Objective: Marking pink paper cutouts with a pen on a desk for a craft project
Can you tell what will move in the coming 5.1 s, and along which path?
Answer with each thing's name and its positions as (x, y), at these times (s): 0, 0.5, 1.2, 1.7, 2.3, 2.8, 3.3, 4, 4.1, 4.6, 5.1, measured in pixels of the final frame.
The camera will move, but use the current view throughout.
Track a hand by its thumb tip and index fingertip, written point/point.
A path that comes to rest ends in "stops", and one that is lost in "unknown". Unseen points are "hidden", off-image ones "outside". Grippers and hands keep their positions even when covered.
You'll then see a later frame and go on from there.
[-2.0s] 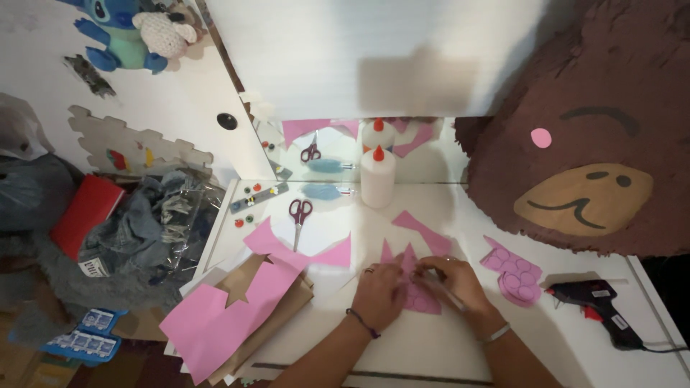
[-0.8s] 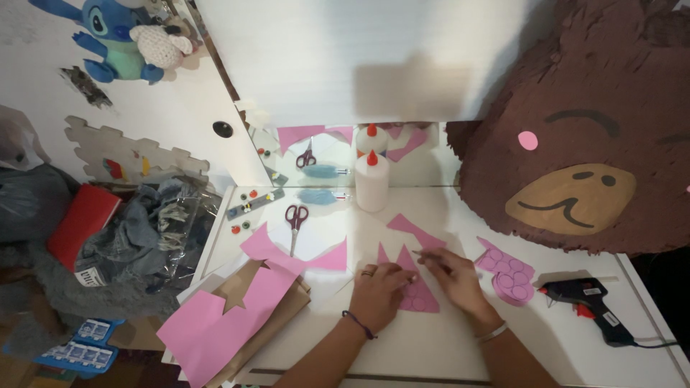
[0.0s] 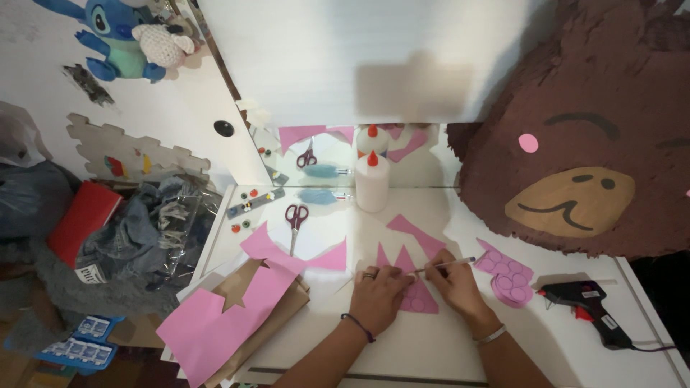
white pen: (445, 265) (444, 267) (443, 276) (444, 272) (435, 259) (417, 248) (407, 245) (440, 260) (441, 290) (430, 295) (448, 290)
left hand: (403, 290)/(412, 279) (405, 289)/(411, 279) (406, 289)/(412, 278) (405, 289)/(413, 278) (401, 289)/(414, 272) (402, 296)/(413, 272) (405, 296)/(412, 274) (417, 281)/(409, 276) (415, 282)/(417, 279) (416, 282)/(406, 272) (415, 284)/(403, 266)
right hand: (426, 266)/(429, 275) (426, 266)/(429, 274) (426, 276)/(433, 283) (424, 276)/(429, 282) (419, 260)/(424, 276) (404, 259)/(413, 273) (402, 261)/(408, 268) (430, 256)/(425, 250) (439, 280)/(421, 271) (434, 293)/(413, 279) (444, 279)/(433, 266)

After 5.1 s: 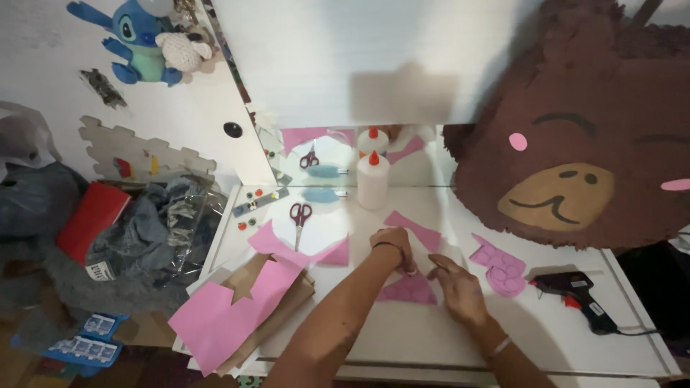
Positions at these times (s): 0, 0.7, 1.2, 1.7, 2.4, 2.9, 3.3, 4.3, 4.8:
white pen: (444, 278) (429, 295) (427, 294) (441, 287) (434, 281) (423, 268) (424, 261) (428, 250) (426, 249)
small round white cap: (411, 272) (411, 272) (412, 272) (411, 274) (412, 272) hidden hidden (403, 260) (403, 259)
left hand: (414, 273)/(402, 258) (412, 276)/(404, 254) (410, 277)/(404, 254) (411, 277)/(403, 255) (406, 266)/(407, 268) (379, 271)/(386, 257) (388, 266)/(389, 257) (397, 275)/(399, 262) (396, 274)/(399, 260)
right hand: (440, 267)/(430, 257) (413, 288)/(418, 286) (412, 286)/(419, 287) (426, 286)/(429, 289) (426, 286)/(421, 277) (410, 270)/(415, 270) (411, 259)/(414, 261) (404, 263)/(412, 247) (404, 261)/(413, 248)

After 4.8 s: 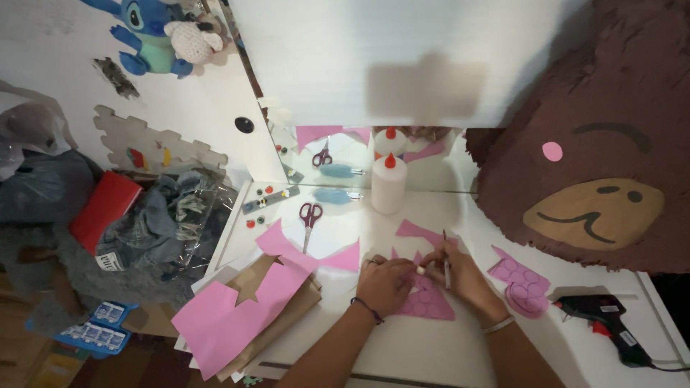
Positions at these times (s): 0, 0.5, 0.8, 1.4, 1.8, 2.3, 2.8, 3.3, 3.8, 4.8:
white pen: (446, 261) (458, 256) (450, 269) (446, 268) (446, 267) (446, 263) (447, 263) (448, 263) (449, 266) (454, 249)
right hand: (422, 272)/(433, 259) (457, 245)/(445, 234) (425, 267)/(425, 262) (422, 269)/(426, 264) (422, 267)/(425, 262) (420, 264)/(423, 255) (423, 259)/(429, 253) (421, 267)/(432, 260) (421, 269)/(428, 261) (435, 249)/(429, 258)

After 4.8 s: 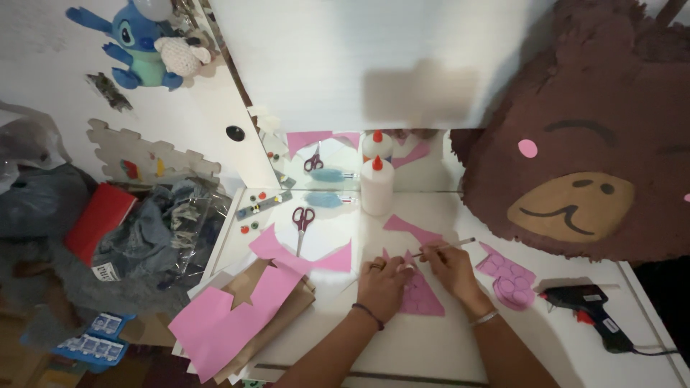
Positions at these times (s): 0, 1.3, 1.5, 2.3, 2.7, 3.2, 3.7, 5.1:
white pen: (443, 248) (438, 261) (442, 259) (424, 244) (421, 247) (413, 247) (411, 245) (427, 283)
left hand: (400, 276)/(410, 271) (410, 285)/(414, 272) (410, 283)/(416, 271) (407, 281)/(417, 268) (406, 282)/(402, 276) (404, 287)/(398, 281) (405, 288)/(401, 282) (404, 257)/(406, 255)
right hand: (424, 249)/(419, 258) (415, 266)/(427, 275) (422, 261)/(423, 267) (413, 247)/(419, 259) (409, 251)/(418, 261) (400, 254)/(409, 260) (399, 254)/(408, 264) (424, 280)/(408, 275)

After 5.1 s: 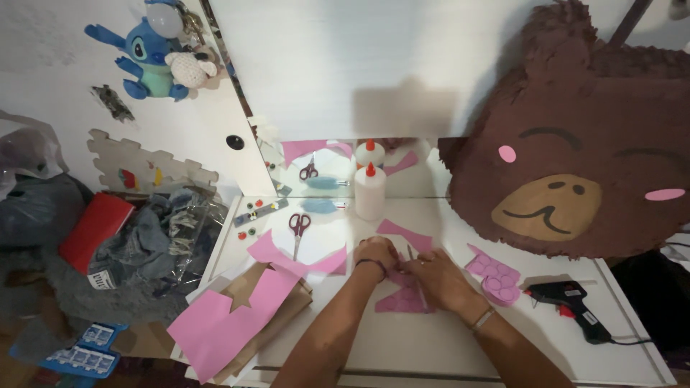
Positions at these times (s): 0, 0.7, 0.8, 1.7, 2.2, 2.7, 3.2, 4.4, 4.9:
white pen: (417, 278) (427, 284) (425, 284) (431, 281) (439, 272) (431, 273) stops
small round white cap: hidden (406, 269) (406, 269) (407, 269) (405, 268) (405, 267) hidden (395, 279) (396, 279)
left hand: (396, 257)/(398, 255) (407, 270)/(390, 245) (407, 271)/(388, 243) (405, 270)/(389, 247) (408, 271)/(389, 249) (407, 269)/(403, 265) (395, 265)/(394, 262) (393, 281)/(394, 278) (390, 277)/(396, 274)
right hand: (415, 275)/(400, 271) (410, 280)/(411, 279) (408, 280)/(409, 276) (408, 273)/(419, 284) (431, 261)/(428, 257) (428, 271)/(418, 268) (413, 284)/(415, 270) stops

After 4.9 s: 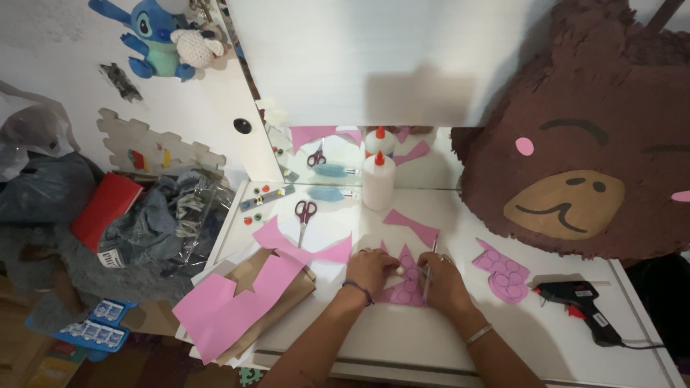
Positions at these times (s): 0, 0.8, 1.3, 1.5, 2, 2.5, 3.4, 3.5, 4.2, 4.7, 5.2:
white pen: (431, 265) (434, 271) (415, 260) (416, 261) (415, 260) (415, 259) (423, 260) (421, 257) (440, 256) (472, 254) (516, 278)
pointed pink paper cutout with traced circles: (409, 283) (409, 283) (409, 283) (409, 283) (409, 283) (409, 283) (409, 283) (409, 283) (409, 283) (420, 274) (429, 265)
left hand: (394, 269)/(400, 265) (384, 267)/(389, 255) (385, 269)/(390, 259) (383, 268)/(388, 260) (383, 271)/(388, 258) (384, 269)/(389, 266) (385, 267)/(391, 268) (383, 266)/(391, 267) (386, 262)/(390, 259) (410, 260)/(397, 246) (408, 242)/(402, 248)
right hand: (419, 276)/(419, 265) (430, 275)/(420, 261) (395, 266)/(396, 259) (402, 252)/(405, 259) (395, 269)/(401, 264) (392, 267)/(401, 262) (400, 266)/(407, 257) (407, 254)/(409, 257) (427, 245)/(427, 247) (445, 246)/(461, 246) (479, 271)/(498, 270)

